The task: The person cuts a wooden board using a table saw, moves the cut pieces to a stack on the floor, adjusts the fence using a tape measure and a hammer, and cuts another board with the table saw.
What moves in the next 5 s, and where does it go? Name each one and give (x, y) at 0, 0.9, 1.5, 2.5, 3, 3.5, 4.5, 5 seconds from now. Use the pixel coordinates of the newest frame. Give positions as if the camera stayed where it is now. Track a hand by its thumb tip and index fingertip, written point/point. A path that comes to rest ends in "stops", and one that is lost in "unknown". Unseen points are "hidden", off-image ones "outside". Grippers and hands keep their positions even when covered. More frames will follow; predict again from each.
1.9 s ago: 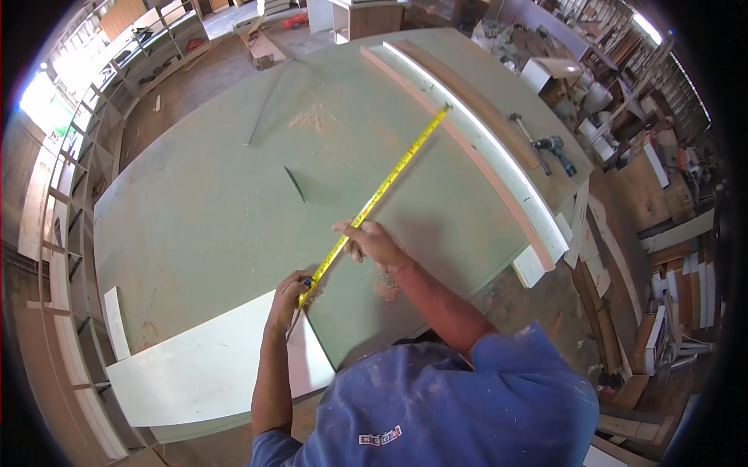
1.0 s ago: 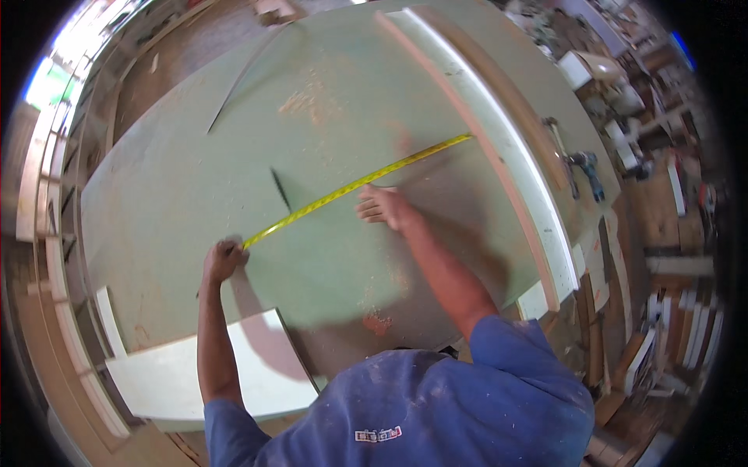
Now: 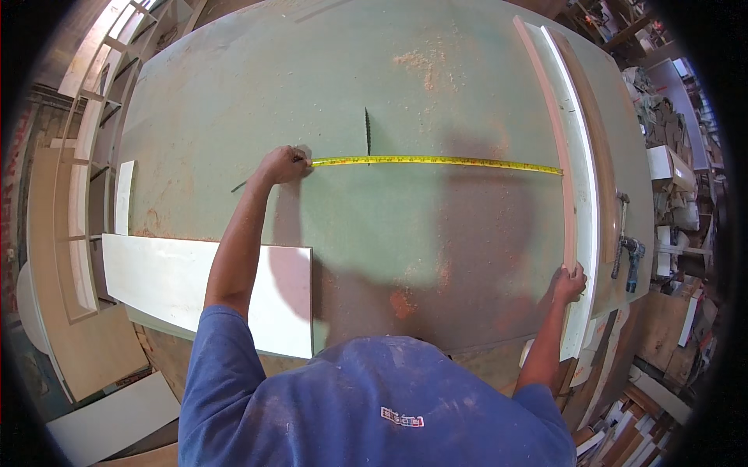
blue tape measure with yellow blade: (306, 162) (291, 164) (288, 165) (287, 165) (287, 165) (286, 166) (275, 226) (350, 292)
long white saw fence with wooden rails: (579, 184) (571, 181) (570, 179) (569, 178) (569, 178) (565, 176) (574, 221) (554, 212)
left hand: (308, 167)/(304, 166) (295, 167)/(288, 171) (292, 168)/(287, 172) (292, 168)/(284, 174) (291, 168)/(285, 174) (289, 170)/(283, 175) (273, 210)/(271, 220) (339, 249)/(342, 261)
right hand: (563, 266)/(577, 262) (559, 257)/(568, 263) (557, 257)/(567, 264) (556, 256)/(566, 262) (557, 256)/(566, 262) (555, 255)/(565, 260) (555, 253)/(568, 254) (556, 352)/(550, 342)

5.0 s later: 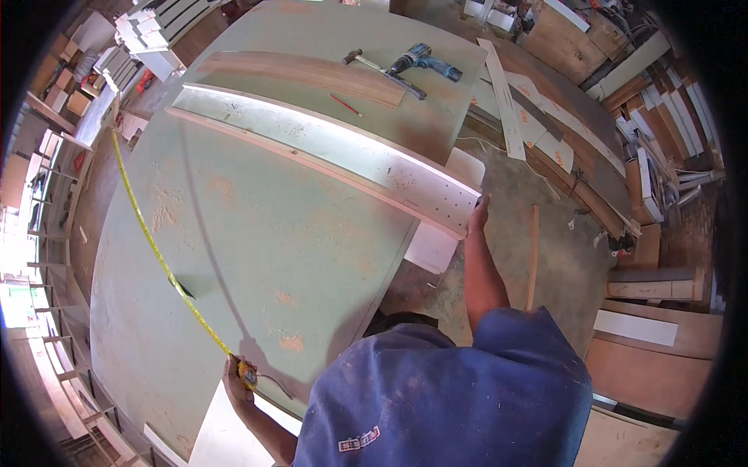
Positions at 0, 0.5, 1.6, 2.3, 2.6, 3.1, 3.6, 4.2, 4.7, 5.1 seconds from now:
blue tape measure with yellow blade: (245, 372) (293, 376) (312, 320) (315, 312) (315, 312) (315, 312) (315, 312) (315, 312) (315, 312) (307, 318)
long white saw fence with wooden rails: (327, 146) (338, 146) (330, 159) (332, 153) (338, 150) (349, 148) (324, 136) (302, 122) (302, 130) (302, 130)
hammer: (382, 71) (382, 71) (379, 68) (425, 94) (443, 136) (425, 154) (354, 97) (253, 89) (380, 88) (392, 103)
left hand: (228, 356)/(239, 358) (270, 360)/(283, 360) (312, 275)/(292, 301) (336, 173)/(334, 187) (334, 170)/(334, 181) (336, 168)/(335, 179) (323, 165)/(322, 176) (311, 157)/(312, 169) (311, 206)/(291, 229) (321, 288)/(306, 296)
right hand: (489, 195)/(478, 196) (483, 198)/(474, 195) (403, 93)/(407, 81) (445, 118)/(435, 119) (463, 146)/(459, 153) (451, 155)/(448, 149) (380, 107)/(382, 106) (268, 89)/(273, 87) (383, 94)/(387, 101) (350, 226)/(345, 220)

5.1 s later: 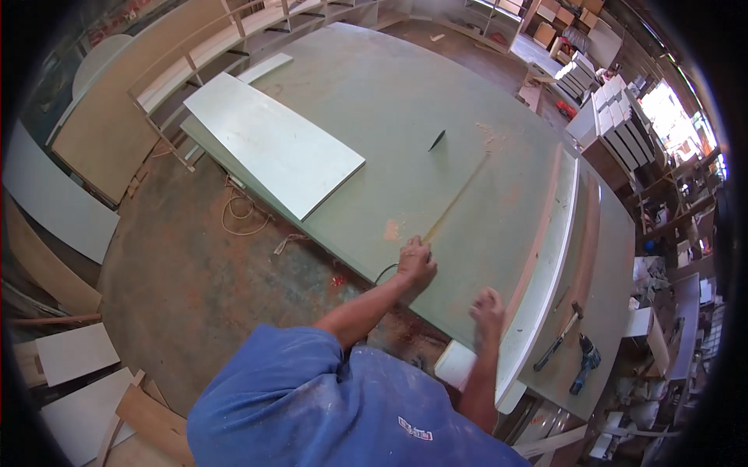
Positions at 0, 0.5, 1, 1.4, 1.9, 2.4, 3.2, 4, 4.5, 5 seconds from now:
blue tape measure with yellow blade: (418, 250) (521, 326) (554, 325) stops
large white board: (271, 142) (271, 142) (271, 142) (267, 137) (285, 132) (367, 184) (402, 209) (390, 185) (378, 167) (366, 161)
left hand: (437, 267)/(431, 252) (438, 283)/(445, 258) (289, 207)/(292, 215) (298, 197)/(301, 214) (321, 190)/(324, 219) (307, 183)/(320, 203) (312, 186)/(314, 199) (328, 192)/(333, 207) (239, 197)/(248, 202) (239, 177)/(251, 174)
right hand: (491, 295)/(489, 293) (534, 325)/(525, 320) (487, 247)/(492, 247) (353, 159)/(366, 156) (385, 151)/(399, 150) (477, 260)/(482, 267) (466, 261)/(480, 261) (479, 269)/(490, 261) (474, 263)/(486, 264) (440, 270)/(455, 275)

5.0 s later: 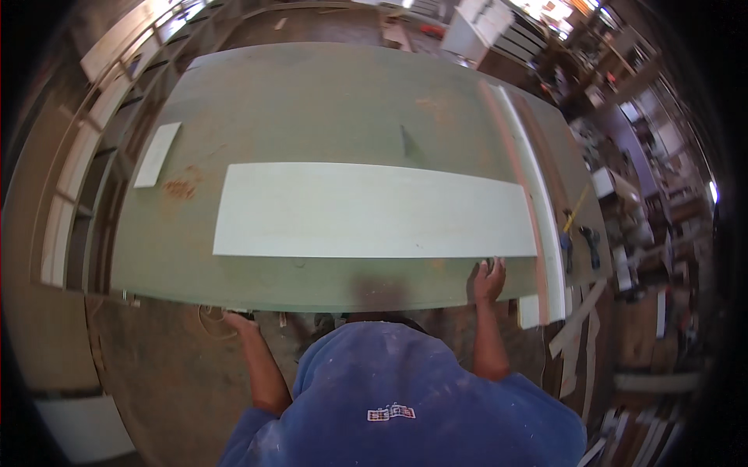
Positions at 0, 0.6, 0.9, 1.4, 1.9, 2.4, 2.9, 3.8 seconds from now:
large white board: (374, 210) (413, 214) (420, 212) (416, 200) (413, 191) (411, 186) (410, 180) (412, 166)
left hand: (222, 301)/(229, 289) (287, 266)/(261, 253) (344, 269)/(339, 224) (348, 255)/(343, 212) unknown
right hand: (486, 263)/(496, 258) (484, 236)/(491, 229) (474, 232)/(483, 223) (475, 224)/(484, 217) (475, 217)/(482, 211) (474, 212)/(481, 206) (473, 203)/(481, 198) (470, 186)/(477, 182)

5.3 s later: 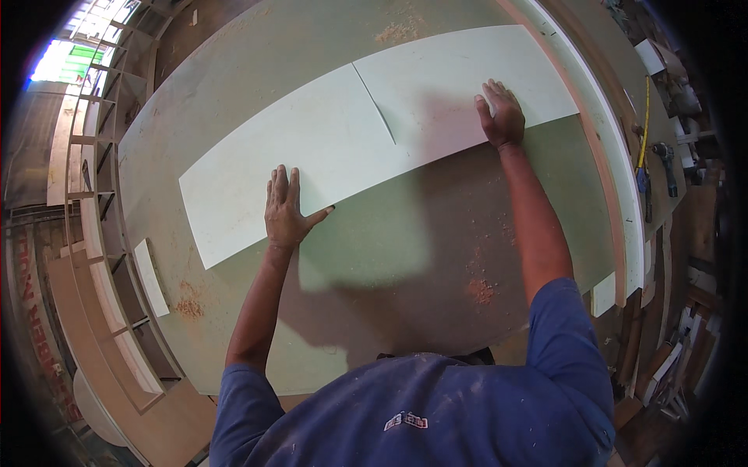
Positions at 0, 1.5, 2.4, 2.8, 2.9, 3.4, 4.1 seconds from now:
large white board: (368, 128) (291, 132) (249, 161) (255, 227) (261, 243) (272, 259) (486, 218)
shorter white board piece: hidden (458, 73) (406, 10) (418, 8) stops
left hand: (328, 208)/(295, 168) (318, 184)/(285, 144) (290, 207)/(249, 186) (302, 275)/(265, 259) (293, 291)/(265, 281) (223, 315)/(219, 327) (394, 289)/(369, 294)
right hand: (479, 97)/(486, 83) (465, 77)/(473, 65) outside (340, 242)/(348, 209) (347, 262)/(359, 222) (362, 265)/(384, 248) (584, 212)/(587, 218)

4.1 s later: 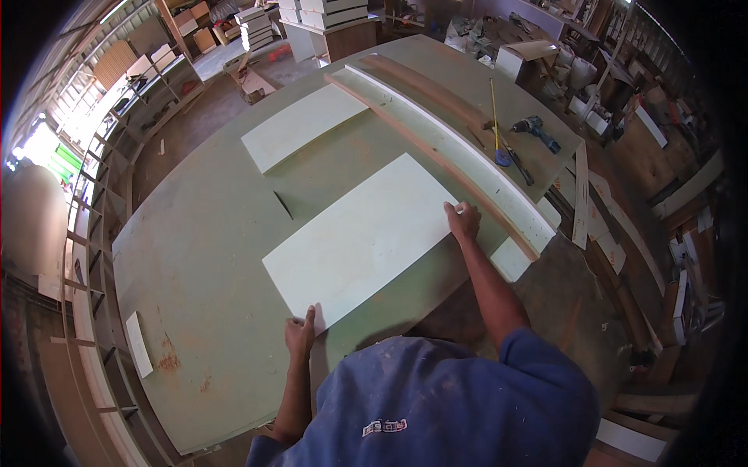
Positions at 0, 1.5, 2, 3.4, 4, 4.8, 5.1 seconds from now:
large white board: (360, 239) (373, 222) (361, 217) (340, 190) (330, 179) (321, 170) (320, 168)
left hand: (311, 309)/(300, 325) (328, 303)/(334, 309) (329, 293)/(330, 307) (302, 258)/(306, 267) (292, 243)/(297, 251) (286, 231)/(289, 241) (285, 230)/(288, 240)
right hand: (445, 206)/(456, 211) (377, 229)/(382, 216) (372, 221)/(378, 207) (348, 192)/(355, 181) (339, 179)/(345, 170) (330, 169)/(337, 160) (329, 167)/(336, 158)

